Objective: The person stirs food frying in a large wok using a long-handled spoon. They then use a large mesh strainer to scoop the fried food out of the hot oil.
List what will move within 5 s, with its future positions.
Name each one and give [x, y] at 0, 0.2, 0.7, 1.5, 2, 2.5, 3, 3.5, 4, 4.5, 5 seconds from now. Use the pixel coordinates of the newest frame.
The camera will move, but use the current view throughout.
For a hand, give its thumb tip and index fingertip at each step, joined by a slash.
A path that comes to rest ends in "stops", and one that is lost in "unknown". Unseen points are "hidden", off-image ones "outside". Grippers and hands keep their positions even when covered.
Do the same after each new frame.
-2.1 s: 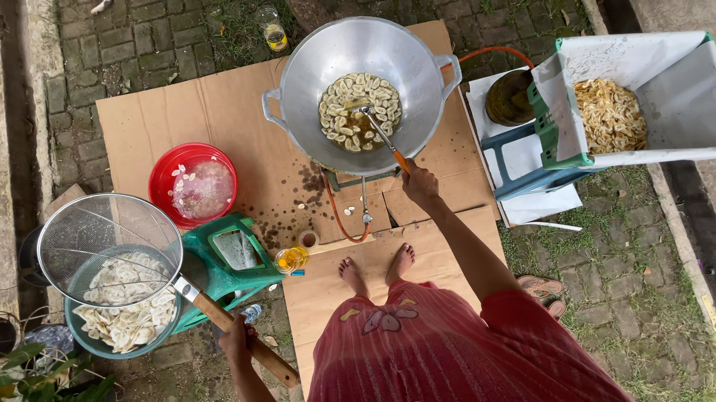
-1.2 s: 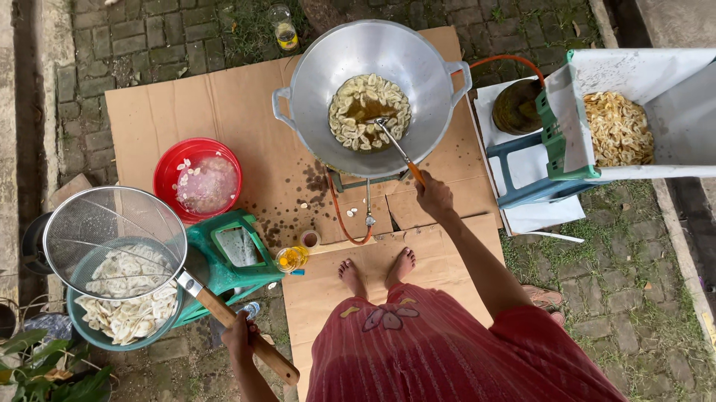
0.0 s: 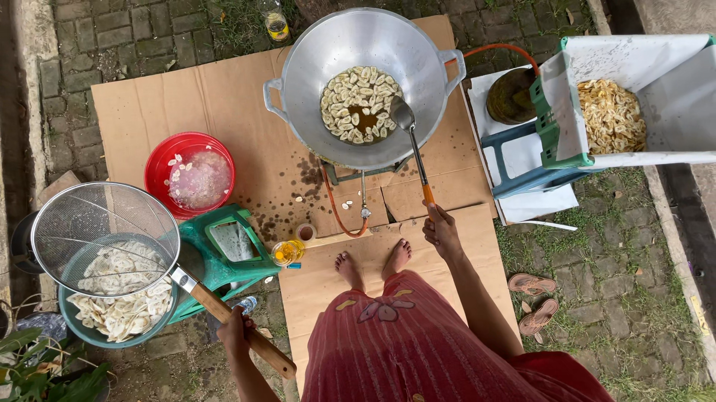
long metal spoon with orange handle: [416, 153] [413, 153] [362, 131] [380, 120] [377, 113] [378, 114] [382, 106] [385, 119] [384, 141] [402, 161] [405, 168]
right hand: [430, 204]/[421, 202] [426, 202]/[423, 206] [382, 164]/[384, 172] [399, 158]/[401, 153] [392, 144]/[397, 136] [397, 148]/[400, 140] [393, 139]/[397, 131] [401, 153]/[406, 149] [406, 182]/[411, 169] [423, 199]/[429, 186] [426, 206]/[433, 191]

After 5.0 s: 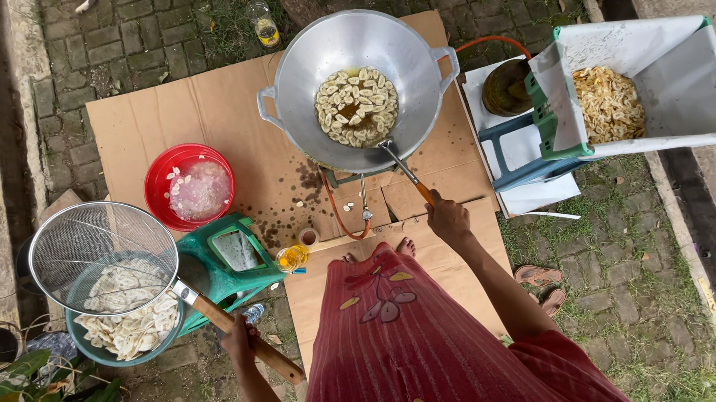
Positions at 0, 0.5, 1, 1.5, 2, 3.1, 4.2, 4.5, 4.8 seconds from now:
long metal spoon with orange handle: [404, 169] [381, 140] [369, 99] [413, 147] [386, 153] [409, 156] [369, 93] [405, 147] [395, 164]
right hand: [427, 206]/[433, 191] [401, 179]/[406, 168] [385, 130]/[388, 126] [443, 181]/[446, 172] [405, 191]/[411, 178] [438, 185]/[439, 179] [392, 130]/[389, 136] [432, 177]/[435, 177] [415, 197]/[421, 192]

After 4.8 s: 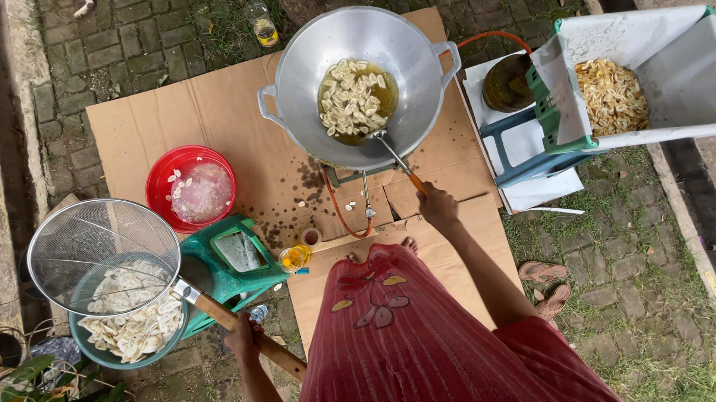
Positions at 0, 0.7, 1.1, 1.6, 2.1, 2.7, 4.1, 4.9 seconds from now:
long metal spoon with orange handle: [397, 160] [375, 107] [408, 144] [382, 136] [379, 101] [388, 155] [391, 127] [366, 116]
large mesh strainer with wooden handle: [142, 272] [145, 274] [146, 275] [147, 275] [143, 278] [141, 278] [137, 274] [167, 216]
left hand: [250, 314]/[250, 318] [249, 316]/[248, 320] [250, 317]/[250, 320] [250, 316]/[251, 320] [249, 315]/[249, 322] [247, 318]/[247, 324] [254, 313]/[256, 317] [280, 299]/[286, 309]
right hand: [419, 192]/[425, 187] [396, 138]/[395, 148] [433, 173]/[437, 174] [400, 170]/[405, 175] [405, 140]/[403, 149] [407, 188]/[415, 190] [412, 164]/[419, 174] [382, 151]/[381, 158]

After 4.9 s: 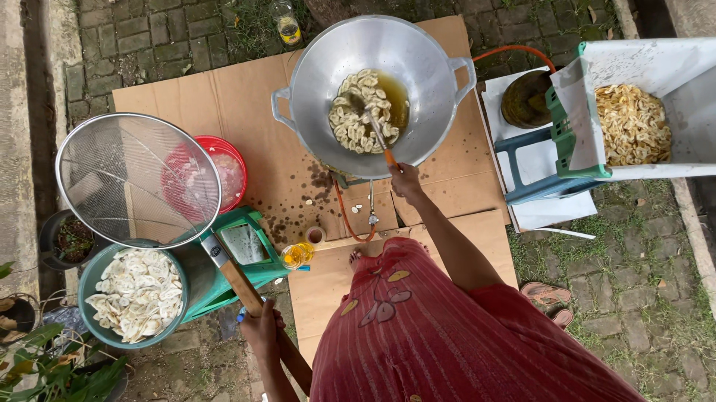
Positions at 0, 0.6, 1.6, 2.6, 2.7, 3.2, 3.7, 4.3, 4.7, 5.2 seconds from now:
long metal spoon with orange handle: [376, 128] [372, 142] [389, 152] [383, 112] [390, 116] [403, 140] [404, 142] [403, 140] [406, 132] [420, 137]
large mesh strainer with wooden handle: [173, 212] [181, 207] [197, 203] [205, 210] [205, 210] [215, 204] stops
left hand: [273, 302]/[278, 312] [274, 302]/[277, 311] [284, 300]/[288, 314] [292, 307]/[295, 317] [292, 307]/[296, 318] [296, 303]/[296, 310] [297, 307]/[298, 315] [297, 308]/[299, 318] [295, 305]/[296, 313] [295, 304]/[295, 310]
right hand: [389, 165]/[387, 171] [393, 167]/[385, 180] [412, 169]/[406, 186] [407, 135]/[404, 152] [412, 139]/[407, 156] [424, 158]/[418, 174] [423, 158]/[418, 174] [424, 159]/[418, 174] [424, 154]/[425, 171] [449, 164]/[447, 180]

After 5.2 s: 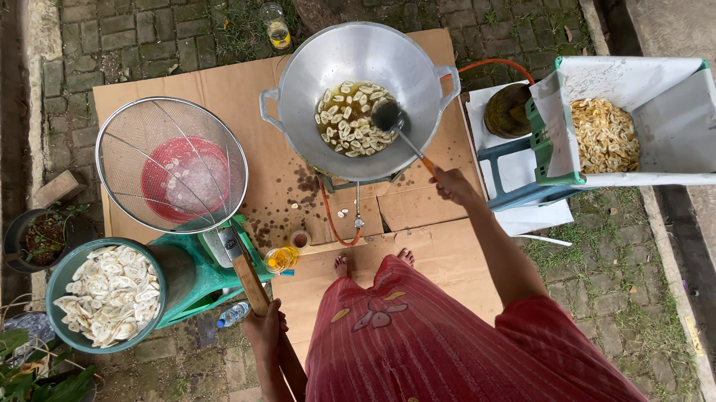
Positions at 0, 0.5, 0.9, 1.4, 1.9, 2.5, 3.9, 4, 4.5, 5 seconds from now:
long metal spoon with orange handle: [406, 140] [395, 152] [395, 152] [395, 151] [378, 136] [380, 158] [375, 144] [375, 142] [414, 113] [394, 128]
large mesh strainer with wooden handle: [198, 202] [200, 202] [198, 201] [199, 202] [205, 197] [212, 195] [224, 186] [224, 187] [230, 183] [232, 181]
left hand: [278, 303]/[278, 309] [281, 303]/[281, 310] [280, 302]/[279, 310] [280, 302]/[281, 310] [283, 299]/[284, 308] [286, 298]/[287, 307] [293, 291]/[293, 300] stops
right hand: [434, 167]/[432, 183] [413, 169]/[411, 186] [414, 170]/[412, 188] [414, 169]/[413, 186] [408, 170]/[408, 187] [403, 173]/[404, 192] [397, 166]/[396, 183] [397, 164]/[398, 182] [425, 153]/[433, 161] [420, 164]/[432, 175]

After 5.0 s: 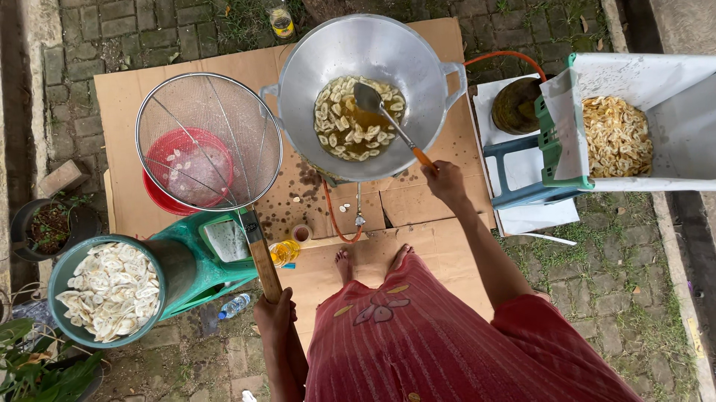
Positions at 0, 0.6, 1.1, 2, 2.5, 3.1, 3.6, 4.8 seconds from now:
long metal spoon with orange handle: [397, 128] [399, 166] [368, 130] [385, 155] [389, 155] [387, 101] [396, 158] [406, 162]
large mesh strainer with wooden handle: [229, 183] [222, 185] [224, 184] [244, 168] [254, 160] [259, 157] [256, 155] [283, 113]
left hand: [289, 292]/[288, 299] [280, 293]/[279, 301] [280, 294]/[279, 302] [291, 283]/[288, 290] [301, 276]/[298, 283] [310, 272]/[307, 279] [304, 270]/[301, 279] [286, 222]/[284, 222]
right hand: [423, 166]/[435, 178] [428, 202]/[438, 195] [384, 165]/[389, 173] [409, 188]/[414, 192] [411, 192]/[416, 193] [405, 136]/[407, 149] [415, 189]/[423, 196] [417, 215]/[412, 226]

